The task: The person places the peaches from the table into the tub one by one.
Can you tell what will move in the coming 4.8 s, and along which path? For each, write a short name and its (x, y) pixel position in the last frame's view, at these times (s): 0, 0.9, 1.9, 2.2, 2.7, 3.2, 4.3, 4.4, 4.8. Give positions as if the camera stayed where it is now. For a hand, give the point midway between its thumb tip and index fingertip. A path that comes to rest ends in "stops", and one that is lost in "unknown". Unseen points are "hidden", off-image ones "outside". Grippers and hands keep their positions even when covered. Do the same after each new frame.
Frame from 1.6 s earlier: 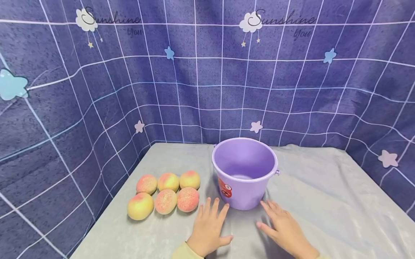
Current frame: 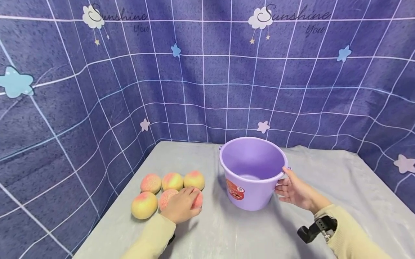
reddish-pink peach: (193, 200) (194, 201) (194, 200) (194, 199) (195, 196) (197, 198) (197, 194) stops

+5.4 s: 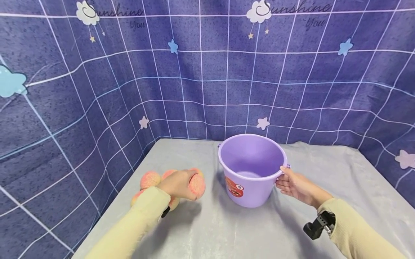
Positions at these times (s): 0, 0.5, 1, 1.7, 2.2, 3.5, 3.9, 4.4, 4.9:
reddish-pink peach: (195, 186) (202, 184) (204, 175) (207, 166) (213, 159) (228, 152) (234, 151) (238, 151) (246, 150)
left hand: (193, 186) (199, 183) (201, 176) (204, 170) (210, 163) (225, 152) (232, 151) (236, 150) (242, 151)

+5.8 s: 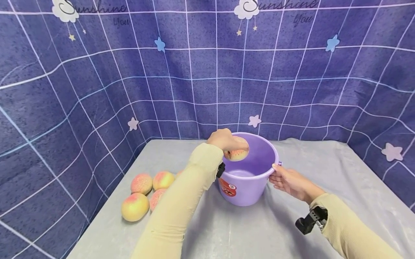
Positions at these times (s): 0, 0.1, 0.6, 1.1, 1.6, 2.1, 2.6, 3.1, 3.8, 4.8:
reddish-pink peach: (238, 149) (239, 149) (240, 150) (241, 152) (240, 153) (236, 175) stops
left hand: (236, 148) (237, 148) (238, 150) (239, 152) (238, 152) (238, 150) (236, 150) (233, 153) (214, 160) (192, 172)

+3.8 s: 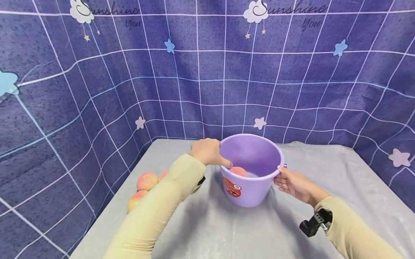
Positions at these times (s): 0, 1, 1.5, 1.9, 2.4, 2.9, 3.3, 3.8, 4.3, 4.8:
left hand: (221, 160) (199, 171) (189, 180) (178, 187) (167, 195) (167, 196) (169, 197) (173, 199) (174, 201) (172, 197)

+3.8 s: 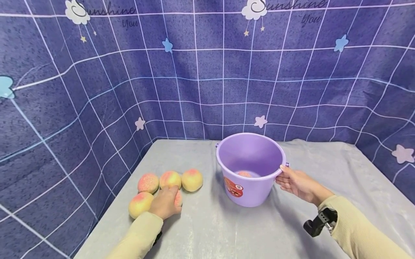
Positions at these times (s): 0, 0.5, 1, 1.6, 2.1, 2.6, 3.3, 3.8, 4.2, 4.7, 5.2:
pale yellow and pink peach: (171, 200) (172, 201) (171, 200) (171, 199) (173, 200) (177, 191) (182, 180) (191, 172) (194, 168) (195, 159) (197, 153)
left hand: (174, 200) (175, 202) (172, 198) (174, 196) (175, 197) (179, 188) (183, 176) (192, 168) (195, 164) (195, 155) (198, 150)

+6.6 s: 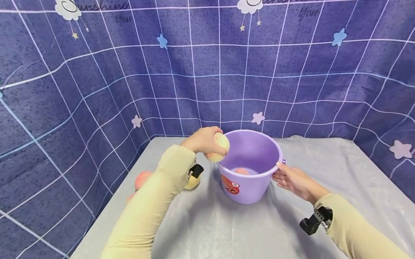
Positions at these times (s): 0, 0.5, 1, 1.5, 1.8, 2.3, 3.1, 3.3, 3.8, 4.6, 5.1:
pale yellow and pink peach: (217, 147) (220, 147) (234, 145) (236, 144) (237, 144) (236, 145) (237, 145) (238, 145) (239, 147) hidden hidden
left hand: (220, 144) (223, 146) (236, 144) (238, 144) (239, 143) (239, 143) (240, 143) (241, 144) (241, 145) (242, 146) (238, 147)

